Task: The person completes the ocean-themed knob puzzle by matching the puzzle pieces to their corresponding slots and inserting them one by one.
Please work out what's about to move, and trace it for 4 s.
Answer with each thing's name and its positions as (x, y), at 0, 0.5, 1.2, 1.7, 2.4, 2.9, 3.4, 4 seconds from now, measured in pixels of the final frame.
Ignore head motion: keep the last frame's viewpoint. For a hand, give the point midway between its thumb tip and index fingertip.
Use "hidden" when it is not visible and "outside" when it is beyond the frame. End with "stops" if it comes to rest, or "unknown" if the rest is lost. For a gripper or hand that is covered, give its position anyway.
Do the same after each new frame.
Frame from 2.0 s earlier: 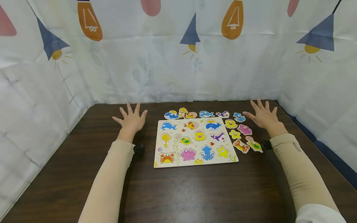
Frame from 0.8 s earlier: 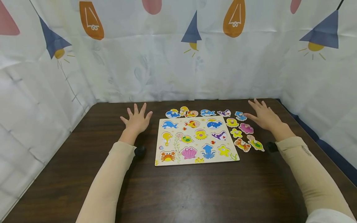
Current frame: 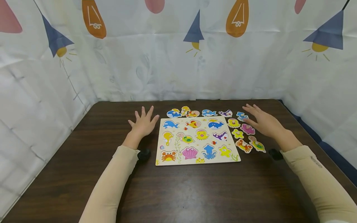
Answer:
orange crab puzzle piece: (244, 146) (244, 146) (244, 146) (244, 146) (244, 146) (244, 146) (243, 140) (232, 136)
left hand: (149, 111) (153, 117) unknown
right hand: (240, 115) (238, 120) (236, 134) (236, 146) (238, 148) (238, 148) (239, 143) (228, 137)

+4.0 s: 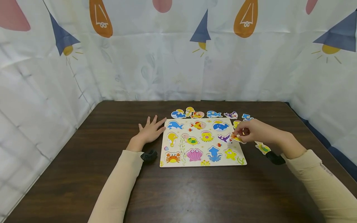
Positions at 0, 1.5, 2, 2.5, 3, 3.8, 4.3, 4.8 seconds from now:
orange crab puzzle piece: (238, 138) (193, 143) (181, 151) (174, 157) stops
right hand: (234, 139) (187, 147) (175, 153) (168, 158) (165, 160) (165, 161) (164, 161) (170, 156)

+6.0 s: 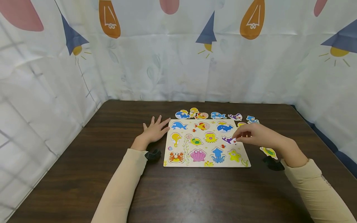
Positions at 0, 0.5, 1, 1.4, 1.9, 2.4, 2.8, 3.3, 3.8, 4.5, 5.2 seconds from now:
green turtle puzzle piece: (269, 152) (269, 152) (269, 152) (268, 151) (268, 150) (266, 147) (261, 142) (246, 136) (231, 133) (210, 136) (196, 141)
right hand: (232, 142) (253, 139) (261, 147) (263, 151) (263, 151) (263, 148) (256, 142) (242, 136) (226, 134) (206, 137) (194, 142)

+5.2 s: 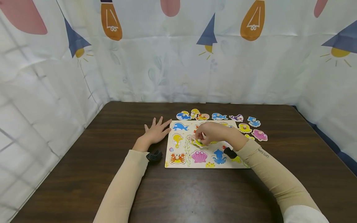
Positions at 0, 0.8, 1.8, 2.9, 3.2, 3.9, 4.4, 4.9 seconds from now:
right hand: (195, 142) (190, 143) (189, 142) (211, 127) (223, 130) (243, 136) (246, 140) (246, 141)

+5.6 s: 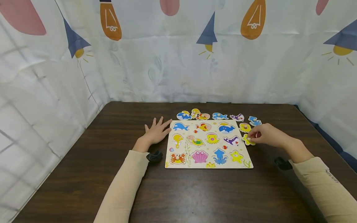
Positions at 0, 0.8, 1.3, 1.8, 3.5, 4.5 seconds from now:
yellow starfish puzzle piece: (249, 139) (238, 151) (237, 156) stops
right hand: (245, 142) (235, 153) (233, 157) (232, 159) (246, 139) (258, 134)

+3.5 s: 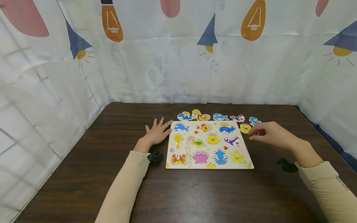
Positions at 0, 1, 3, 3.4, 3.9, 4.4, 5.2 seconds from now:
pink shell puzzle piece: (261, 133) (261, 136) (260, 134) (255, 133) (249, 133) (239, 136) (219, 141)
right hand: (246, 140) (258, 134) (255, 134) (250, 134) (244, 135) (234, 138) (214, 143)

